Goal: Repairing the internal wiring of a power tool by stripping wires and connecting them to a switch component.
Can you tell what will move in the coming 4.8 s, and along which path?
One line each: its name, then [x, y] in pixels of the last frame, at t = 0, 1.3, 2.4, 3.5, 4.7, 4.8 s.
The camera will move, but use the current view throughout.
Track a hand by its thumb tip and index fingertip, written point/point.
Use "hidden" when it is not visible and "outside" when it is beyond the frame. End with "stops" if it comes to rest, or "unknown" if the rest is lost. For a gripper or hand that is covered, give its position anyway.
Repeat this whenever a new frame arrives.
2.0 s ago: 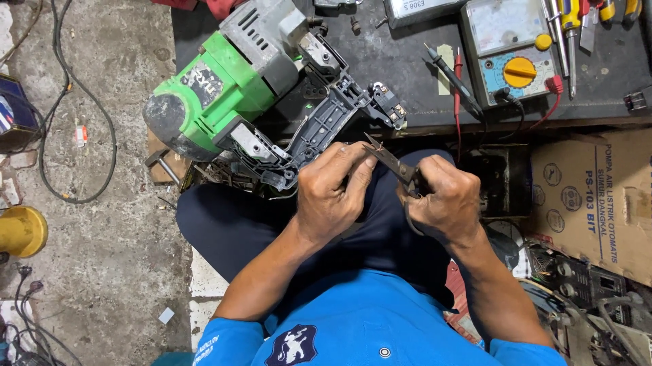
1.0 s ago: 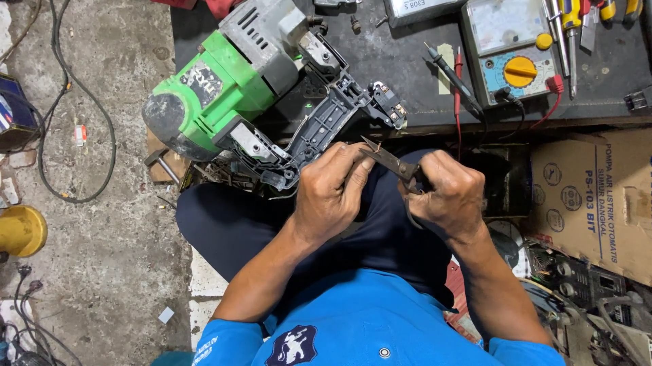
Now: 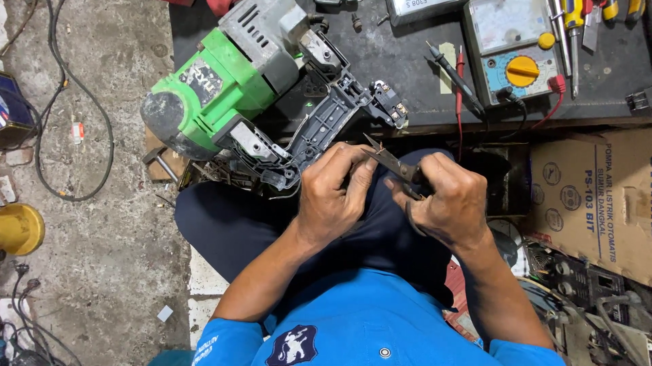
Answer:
metal scissors with loop handles: [400, 169] [401, 173] [402, 175] [402, 172] [431, 75] [431, 75]
short wire with copper ends: [375, 151] [379, 155] [382, 162] [389, 164] [380, 154] [382, 156]
left hand: [374, 153]/[378, 157] [374, 158]/[380, 156] [376, 163]/[381, 168] [394, 164]/[374, 168] [373, 161]/[378, 161] [376, 162]/[381, 162]
right hand: [390, 177]/[423, 187] [405, 171]/[425, 187] [407, 175]/[424, 190] [394, 171]/[415, 194] [424, 114]/[421, 110] [396, 151]/[397, 137]

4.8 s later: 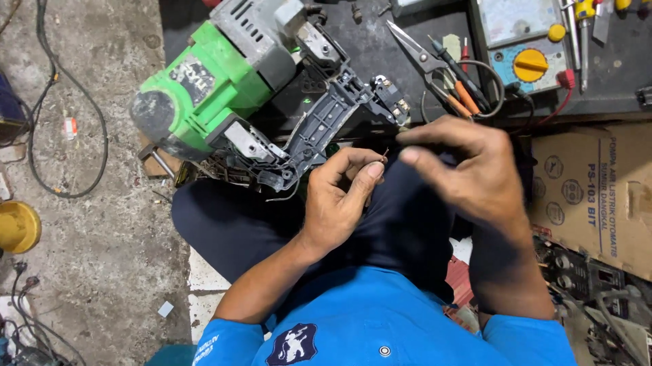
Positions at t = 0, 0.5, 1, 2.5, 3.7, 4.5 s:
left hand: [378, 165]/[383, 165] [389, 172]/[382, 162] [377, 167]/[382, 165] [369, 159]/[375, 158] [372, 166]/[380, 167] [374, 163]/[373, 156]
right hand: [399, 153]/[399, 138] [390, 160]/[387, 157] [392, 160]/[389, 155] [385, 155]/[382, 141] [387, 157]/[382, 153] [386, 162]/[386, 148]

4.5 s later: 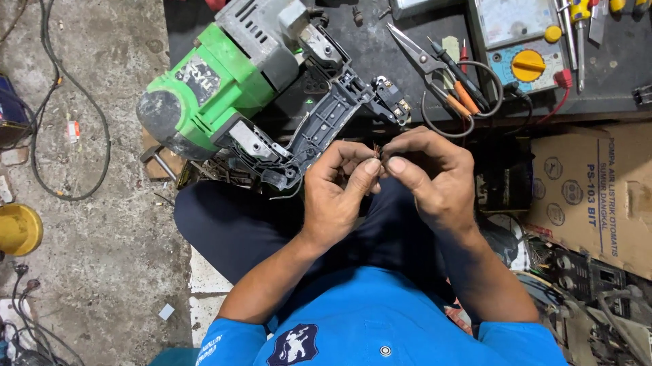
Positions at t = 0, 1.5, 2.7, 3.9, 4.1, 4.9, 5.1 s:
short wire with copper ends: [379, 155] [382, 158] [378, 161] [386, 171] [380, 167] stops
left hand: [376, 160]/[375, 153] [375, 161]/[382, 159] [371, 162]/[378, 159] [380, 172]/[387, 171] [372, 167]/[380, 168] [369, 166]/[374, 162] [374, 167]/[380, 165]
right hand: [388, 158]/[388, 146] [387, 158]/[388, 153] [384, 160]/[386, 151] [388, 155]/[386, 150] [389, 177]/[390, 162] [400, 162]/[403, 139] [391, 168]/[386, 168]

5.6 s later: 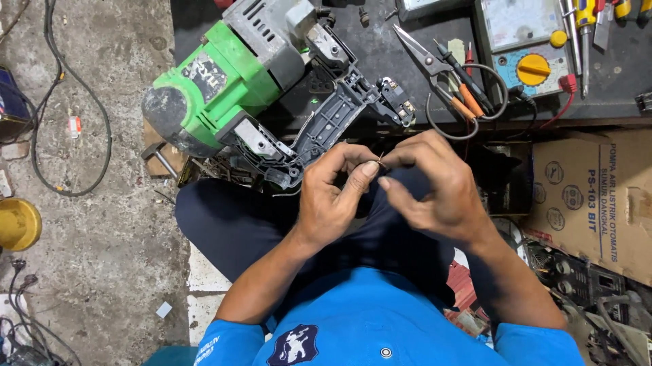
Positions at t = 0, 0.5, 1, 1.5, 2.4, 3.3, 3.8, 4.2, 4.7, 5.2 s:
short wire with copper ends: [380, 161] [389, 170] [387, 165] [385, 164] [388, 168] [395, 188] [395, 183] [390, 190] [393, 188] [394, 184]
left hand: [375, 163]/[378, 160] [383, 167]/[386, 164] [380, 166]/[383, 163] [378, 166]/[383, 164] [381, 167]/[385, 164] [388, 184]/[393, 186] [388, 181]/[395, 179] [384, 187]/[389, 194] [385, 188]/[390, 188] [384, 181]/[393, 180]
right hand: [381, 174]/[385, 160] [398, 167]/[392, 180] [392, 167]/[393, 163] [399, 162]/[395, 163] [396, 166]/[385, 169] [410, 190]/[395, 178] [398, 178]/[402, 180] [408, 194]/[393, 187] [396, 187]/[408, 185] [419, 179]/[404, 174]

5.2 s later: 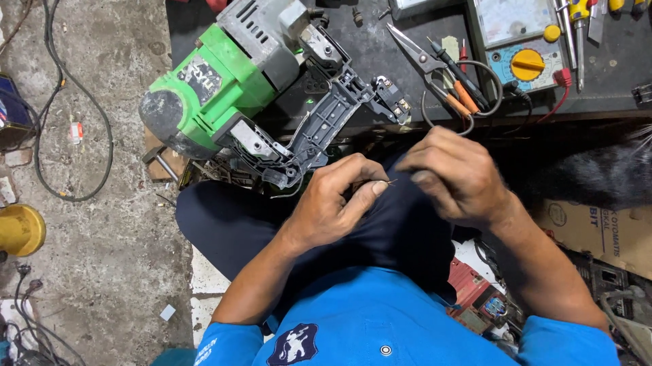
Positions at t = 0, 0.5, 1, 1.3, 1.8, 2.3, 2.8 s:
short wire with copper ends: [389, 182] [385, 179] [374, 156] [377, 160] [378, 169] [253, 201] [154, 140]
left hand: [380, 179]/[388, 178] [382, 180]/[388, 178] [367, 164]/[372, 150] [370, 167]/[376, 153] [370, 172]/[376, 168] [223, 207]/[225, 213] [148, 146]/[161, 142]
right hand: [413, 176]/[399, 172] [388, 175]/[391, 171] [402, 161]/[392, 149] [384, 159]/[385, 153] [383, 165]/[380, 165] [332, 113]/[347, 64] [299, 74]/outside

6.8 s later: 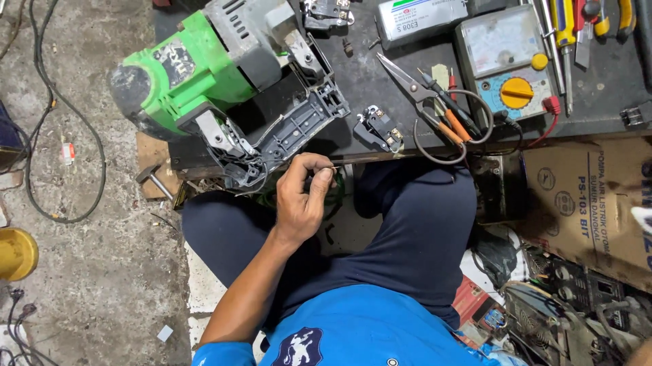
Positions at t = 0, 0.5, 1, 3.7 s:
short wire with copper ends: [334, 168] [348, 159] [366, 145] [367, 130]
left hand: [326, 167]/[331, 167] [340, 159]/[344, 157] [357, 147]/[359, 151] [360, 131]/[363, 133]

